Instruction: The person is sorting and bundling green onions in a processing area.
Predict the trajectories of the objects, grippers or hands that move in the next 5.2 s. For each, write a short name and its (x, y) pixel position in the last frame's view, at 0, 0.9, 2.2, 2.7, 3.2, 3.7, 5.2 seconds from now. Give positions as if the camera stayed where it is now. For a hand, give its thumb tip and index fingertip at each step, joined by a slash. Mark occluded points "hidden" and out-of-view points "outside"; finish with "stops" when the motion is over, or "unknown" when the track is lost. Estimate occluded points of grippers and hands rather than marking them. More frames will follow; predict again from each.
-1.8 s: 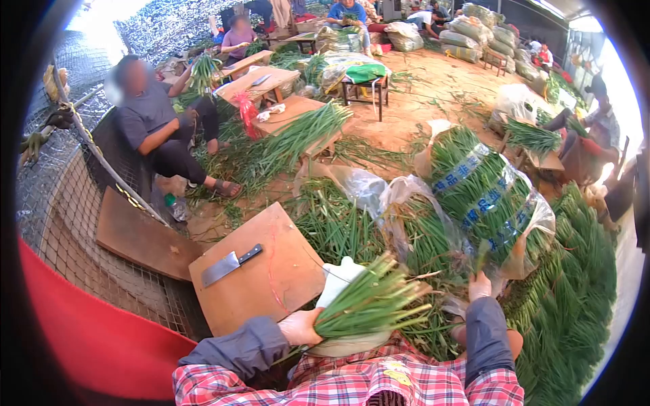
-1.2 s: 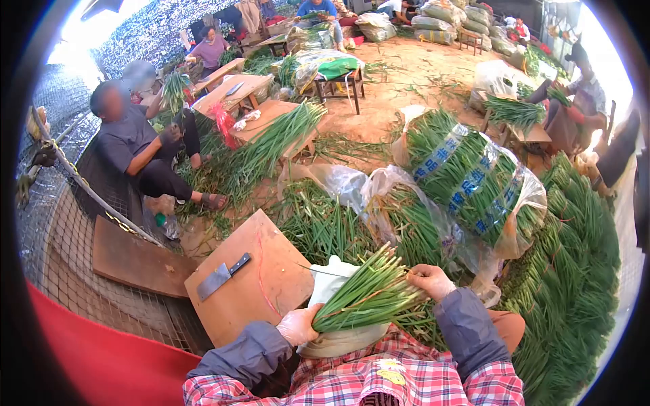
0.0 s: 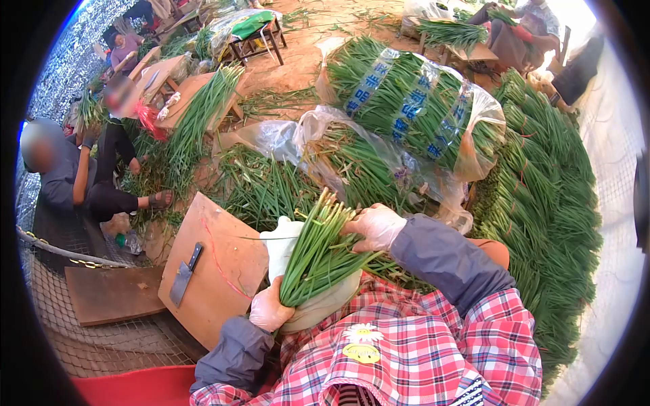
bunch of green onions: (317, 257) (315, 278) (312, 290) (316, 283) (319, 281) (320, 271) (310, 276)
left hand: (292, 304)/(283, 275) (272, 308)/(278, 278) (272, 308)/(296, 292) (263, 310)/(273, 280) (273, 311)/(283, 280) (280, 313)/(275, 280) (286, 324)/(276, 294)
right hand: (350, 251)/(351, 235) (452, 163)/(447, 159) (360, 243)/(358, 214) (410, 223)/(414, 210) (348, 242)/(349, 238) (398, 214)/(406, 203) (427, 164)/(424, 163)

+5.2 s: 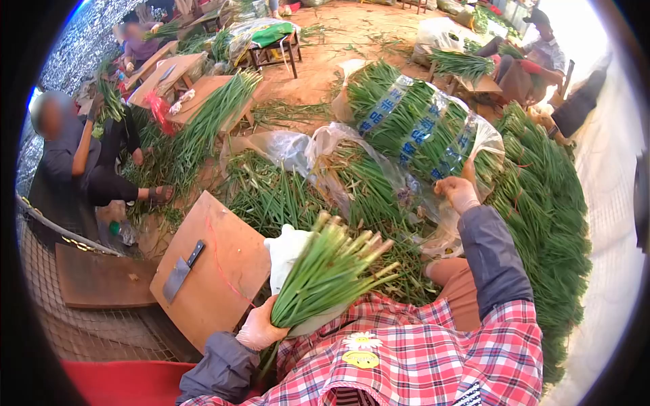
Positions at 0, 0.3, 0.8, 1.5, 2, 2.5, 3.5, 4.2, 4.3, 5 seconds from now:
bunch of green onions: (320, 279) (317, 269) (312, 269) (304, 283) (300, 263) (311, 266) (322, 265) (313, 268) stops
left hand: (293, 324)/(285, 295) (294, 317)/(280, 289) (295, 319)/(283, 291) (276, 323)/(278, 289) (284, 315)/(282, 290) (296, 315)/(282, 291) (301, 312)/(292, 286) stops
right hand: (433, 185)/(430, 185) (364, 249)/(371, 232) (342, 248)/(343, 227) (402, 218)/(409, 212) (401, 227)/(401, 221) (353, 235)/(361, 219) (393, 215)/(395, 212) (357, 270)/(354, 258) (356, 272)/(349, 252) (350, 290)/(345, 277)

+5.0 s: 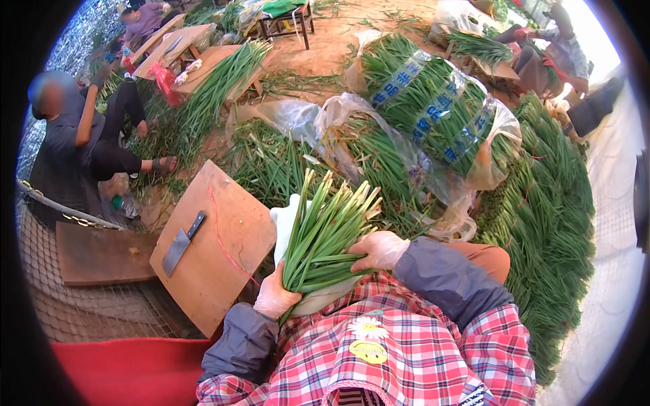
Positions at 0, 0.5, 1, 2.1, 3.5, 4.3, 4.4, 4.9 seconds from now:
bunch of green onions: (322, 245) (336, 258) (346, 261) (299, 258) (371, 186) (424, 172) (389, 205) (368, 248)
left hand: (302, 289)/(294, 261) (311, 306)/(314, 273) (315, 320)/(319, 288) (285, 309)/(296, 293) (348, 252)/(344, 211) (319, 252)/(330, 215) (325, 232)/(345, 198) (341, 223)/(347, 201)
right hand: (355, 269)/(351, 255) (368, 224)/(366, 226) (454, 150)/(449, 153) (397, 230)/(402, 205) (390, 214)/(359, 192) (434, 216)/(413, 194) (406, 253)/(390, 224) (382, 239)/(375, 228)

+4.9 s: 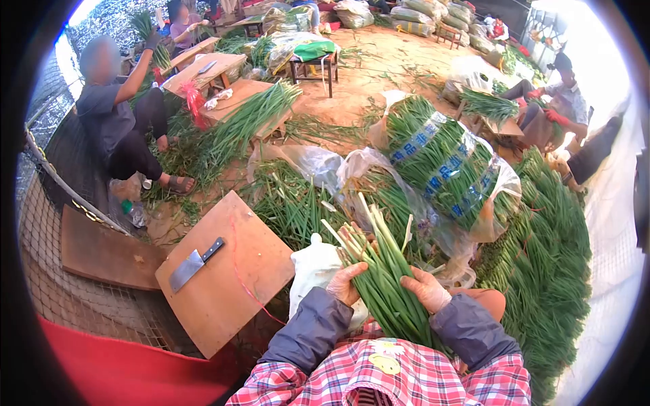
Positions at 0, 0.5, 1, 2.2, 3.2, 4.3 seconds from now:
bunch of green onions: (386, 287) (400, 294) (404, 293) (398, 306) (377, 303) (369, 284)
left hand: (364, 264)/(370, 246) (387, 268)/(410, 251) (382, 256)/(400, 233) (370, 248)/(373, 241) (350, 259)/(350, 250) (366, 251)/(362, 242)
right hand: (400, 279)/(392, 271) (428, 225)/(420, 212) (402, 203)/(383, 196) (420, 282)/(409, 248) (493, 108)/(502, 89) (366, 320)/(384, 266)

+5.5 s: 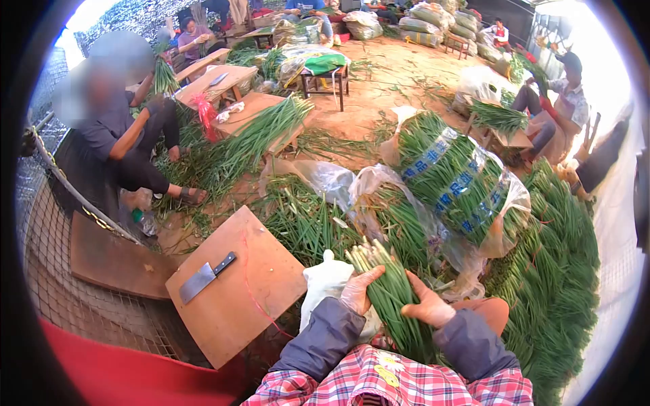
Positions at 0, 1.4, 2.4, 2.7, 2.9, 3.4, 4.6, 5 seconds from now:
bunch of green onions: (391, 299) (377, 305) (377, 309) (374, 315) (374, 314) (374, 305) (360, 318) (337, 323)
left hand: (379, 270)/(381, 256) (364, 273)/(372, 258) (367, 274)/(370, 260) (361, 280)/(369, 265) (356, 279)/(363, 263) (362, 275)/(365, 262) (330, 280)/(334, 269) (296, 297)/(301, 280)
right hand: (399, 308)/(403, 272) (381, 295)/(387, 286) (381, 280)/(385, 273) (388, 255)/(388, 250) (404, 246)/(402, 242) (371, 284)/(375, 265) (422, 223)/(420, 216) (388, 266)/(395, 247)

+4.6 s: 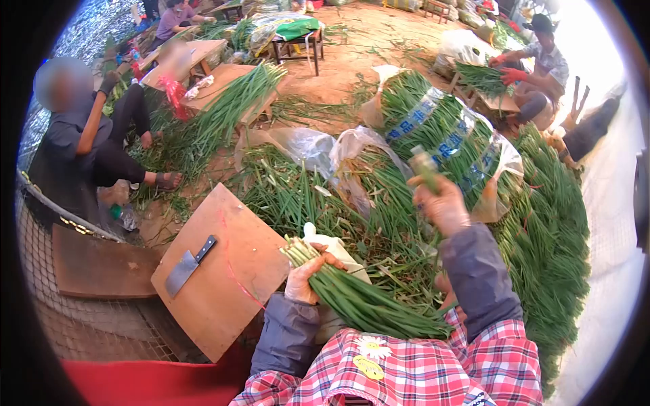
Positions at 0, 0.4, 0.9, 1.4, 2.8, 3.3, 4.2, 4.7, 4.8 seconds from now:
bunch of green onions: (355, 299) (331, 310) (363, 258) (389, 226) (350, 266) (336, 282) (370, 271) (325, 286) (324, 286)
left hand: (318, 260)/(321, 247) (282, 285)/(285, 264) (359, 220)/(365, 190) (400, 287)/(390, 255) (347, 315)/(342, 291) (325, 329)/(328, 318) (344, 329)/(346, 325) (312, 330)/(313, 329) (310, 331)/(312, 328)
right hand: (417, 189)/(414, 180) (380, 237)/(385, 215) (365, 298)/(351, 269) (382, 229)/(383, 212) (390, 303)/(388, 310) (422, 252)/(418, 237) (405, 255)/(394, 261) (448, 231)/(449, 226) (435, 257)/(438, 250)

